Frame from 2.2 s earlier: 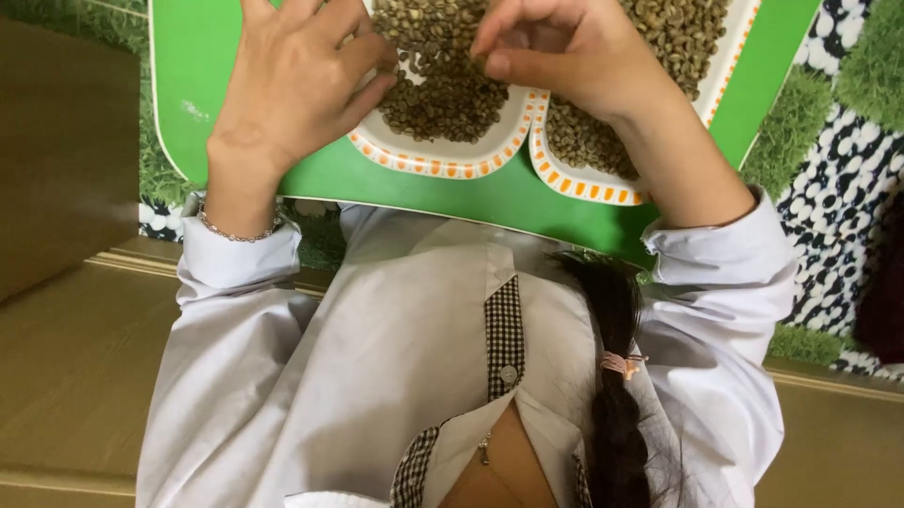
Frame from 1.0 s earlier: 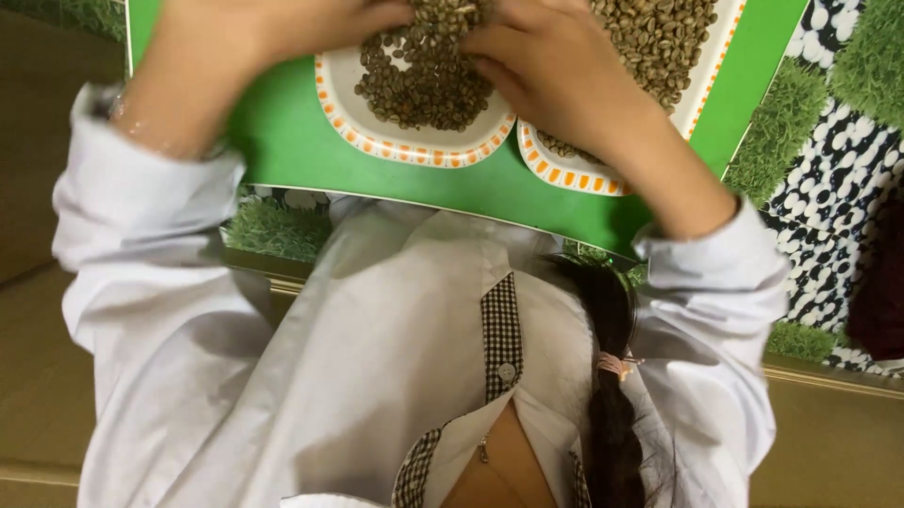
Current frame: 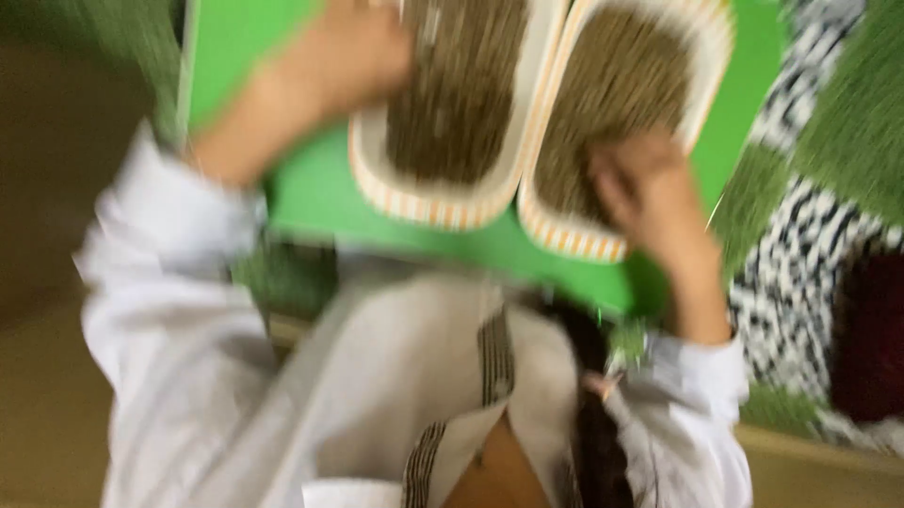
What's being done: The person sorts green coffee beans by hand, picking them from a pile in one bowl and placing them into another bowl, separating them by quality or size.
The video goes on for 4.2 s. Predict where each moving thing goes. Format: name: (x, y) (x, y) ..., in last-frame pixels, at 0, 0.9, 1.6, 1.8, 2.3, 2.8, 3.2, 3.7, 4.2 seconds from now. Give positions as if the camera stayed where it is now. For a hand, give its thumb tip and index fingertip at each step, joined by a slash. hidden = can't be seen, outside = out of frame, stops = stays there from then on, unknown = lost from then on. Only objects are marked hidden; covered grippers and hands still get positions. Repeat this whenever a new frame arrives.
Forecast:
small bunch of green coffee beans: hidden hidden hidden hidden hidden (484, 163) (522, 146) stops
left hand: (390, 67)/(387, 67) (471, 190)/(471, 144) (424, 181)/(413, 176) (421, 188)/(413, 180) (426, 187)/(419, 176) (430, 185)/(422, 178) (426, 183)/(432, 180) (435, 185)/(435, 178) (420, 179)/(435, 180)
right hand: (599, 173)/(595, 159) (554, 231)/(545, 223) (455, 192)/(448, 172) (448, 187)/(452, 179) (453, 177)/(453, 173) (472, 180)/(461, 172) (493, 165)/(481, 160) (508, 161)/(492, 150) (507, 160)/(496, 158)

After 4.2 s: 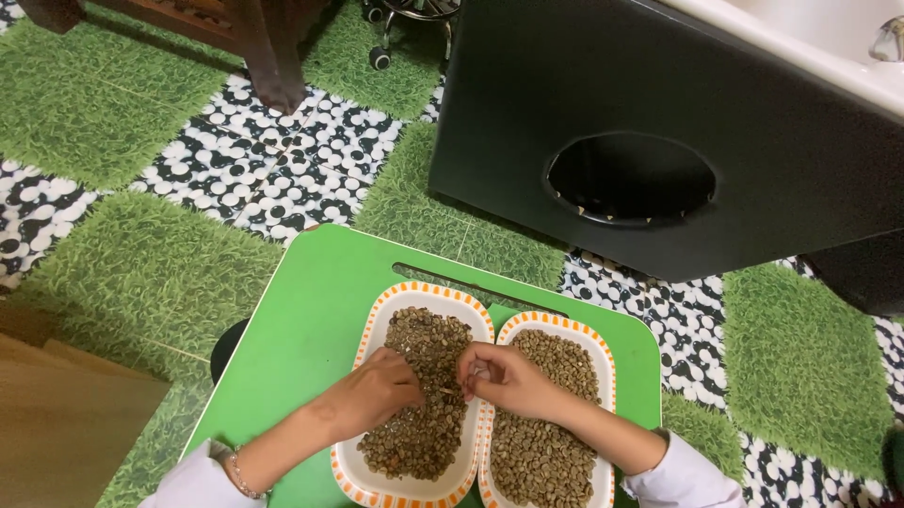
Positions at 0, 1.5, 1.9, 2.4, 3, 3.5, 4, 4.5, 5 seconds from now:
small bunch of green coffee beans: (484, 371) hidden (510, 359) hidden hidden hidden hidden hidden hidden
left hand: (406, 405)/(418, 406) (499, 349)/(493, 345) (491, 345)/(486, 339) unknown
right hand: (475, 384)/(466, 384) (524, 361)/(521, 355) (511, 366)/(515, 353) (523, 333)/(519, 325) (424, 358)/(416, 351) (439, 345)/(433, 344) (490, 359)/(482, 366) (545, 357)/(537, 332) (466, 364)/(457, 354)

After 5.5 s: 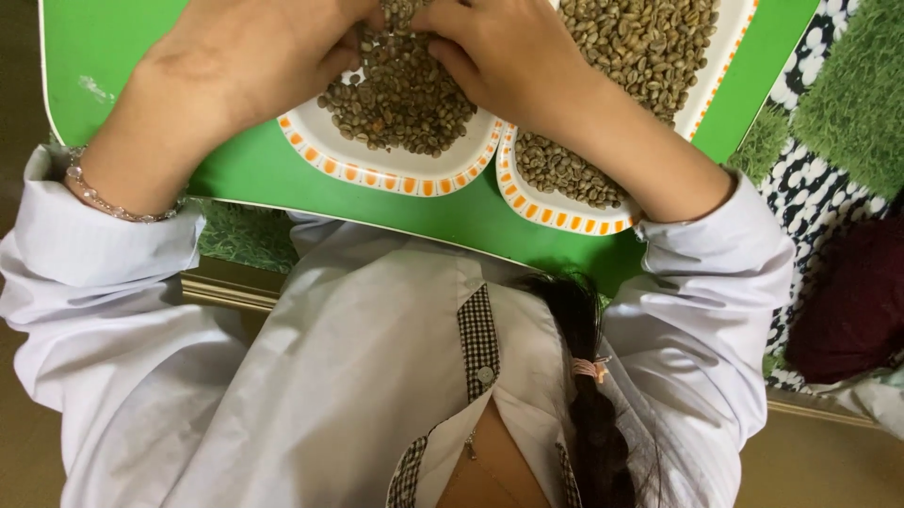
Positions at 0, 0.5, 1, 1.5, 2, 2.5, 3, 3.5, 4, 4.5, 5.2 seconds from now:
left hand: (337, 53)/(358, 29) (380, 96)/(399, 77) (534, 151)/(543, 129) (368, 67)/(368, 37) (347, 92)/(343, 69) (347, 87)/(345, 69) (343, 88)/(337, 64) (351, 82)/(348, 73) (396, 75)/(397, 68) (439, 82)/(432, 68) (491, 106)/(491, 101)
right hand: (437, 52)/(422, 29) (457, 99)/(458, 81) (613, 142)/(622, 129) (521, 96)/(505, 88) (400, 108)/(407, 89) (456, 89)/(456, 77) (499, 88)/(505, 86) (527, 75)/(522, 75) (569, 104)/(575, 106) (568, 117)/(572, 125) (569, 121)/(574, 122)

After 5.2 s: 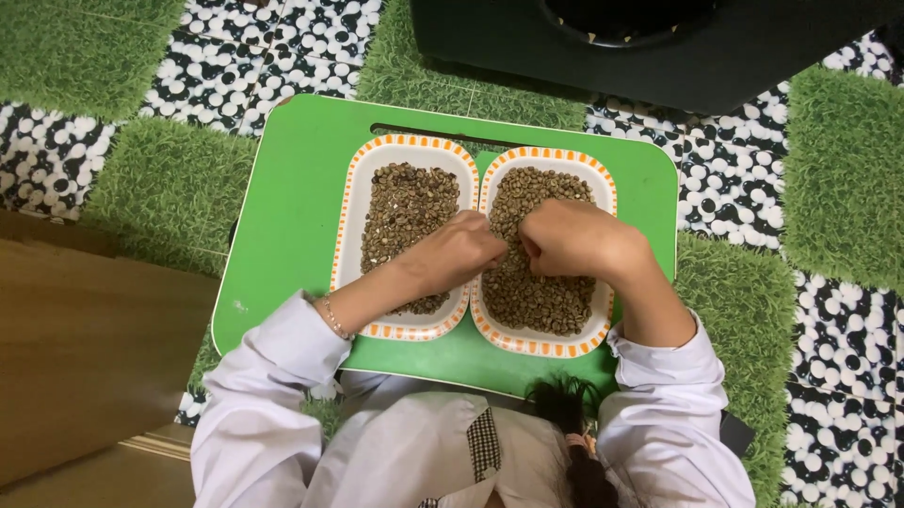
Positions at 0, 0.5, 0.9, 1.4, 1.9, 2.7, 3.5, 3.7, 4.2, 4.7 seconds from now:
green coffee bean: hidden hidden hidden hidden hidden hidden (492, 237) (542, 214) hidden hidden
left hand: (496, 261)/(495, 258) (477, 259)/(475, 249) (393, 263)/(391, 254) (407, 262)/(406, 245) (412, 248)/(405, 244) (401, 247)/(405, 238) (465, 258)/(456, 242) (456, 268)/(442, 259) (481, 252)/(488, 250) (373, 251)/(380, 241)
right hand: (542, 262)/(547, 262) (501, 273)/(510, 247) (516, 256)/(521, 243) (504, 253)/(512, 257) (452, 254)/(457, 253) (446, 224)/(443, 225) (487, 236)/(501, 233) (530, 218)/(546, 210) (550, 252)/(541, 247) (450, 253)/(442, 242)

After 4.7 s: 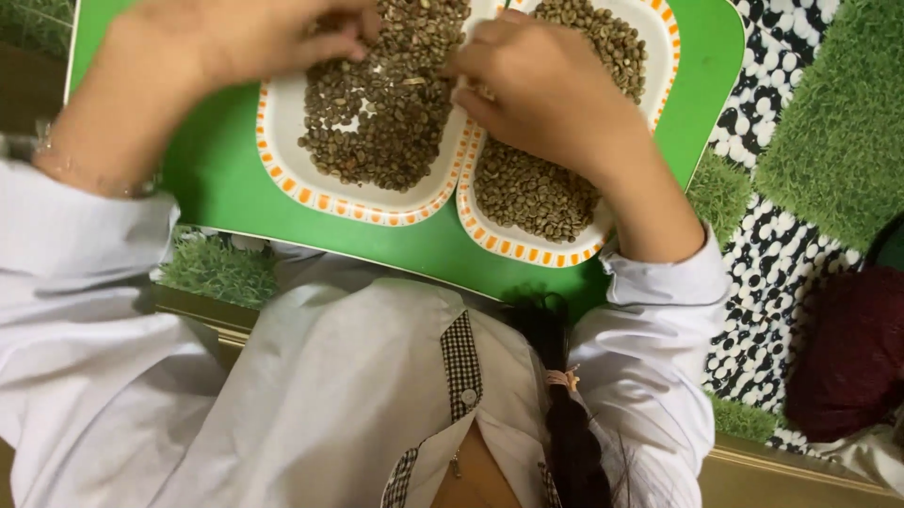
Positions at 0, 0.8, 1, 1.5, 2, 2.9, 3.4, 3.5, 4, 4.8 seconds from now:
left hand: (340, 59)/(353, 46) (340, 47)/(324, 49) (342, 30)/(334, 25) (315, 69)/(320, 47) (335, 54)/(339, 55) (386, 99)/(382, 94) (325, 88)/(336, 85) (330, 92)/(341, 91) (320, 82)/(328, 83) (326, 73)/(329, 80)
right hand: (468, 94)/(460, 72) (390, 83)/(379, 73) (387, 85)/(379, 69) (408, 74)/(410, 69) (460, 121)/(441, 101) (444, 119)/(434, 102) (430, 114)/(418, 102) (448, 112)/(431, 98) (558, 126)/(544, 118) (393, 123)/(395, 107)

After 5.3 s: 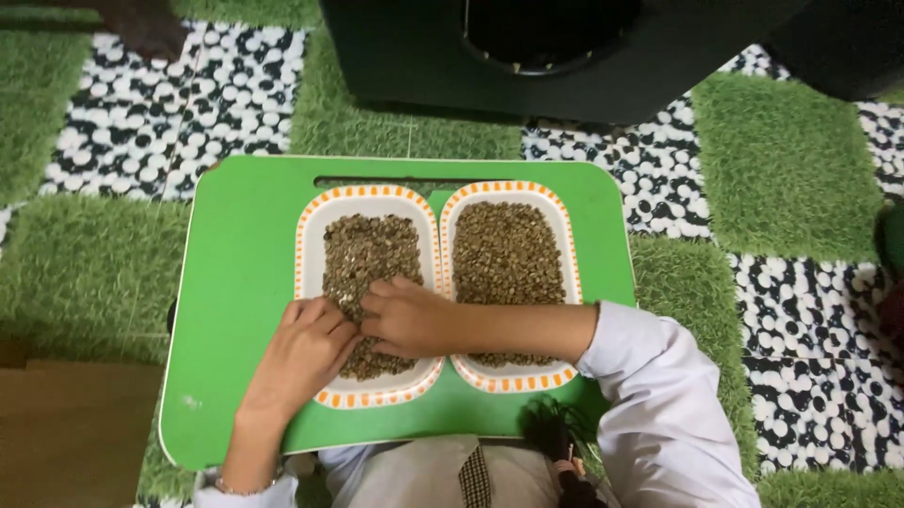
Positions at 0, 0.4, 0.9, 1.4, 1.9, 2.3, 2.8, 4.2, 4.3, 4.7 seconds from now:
left hand: (360, 337)/(349, 335) (359, 339)/(353, 334) (381, 341)/(369, 342) (433, 344)/(422, 334) (483, 306)/(481, 300) (481, 315)/(488, 298) (363, 289)/(358, 265) (354, 270)/(356, 274) (342, 269)/(352, 271) (342, 268)/(349, 255)
right hand: (379, 344)/(373, 330) (383, 336)/(385, 328) (417, 307)/(417, 307) (450, 312)/(458, 311) (515, 294)/(512, 293) (518, 302)/(513, 299) (521, 296)/(515, 300) (516, 287)/(505, 277) (513, 288)/(507, 278) (508, 289)/(506, 284)

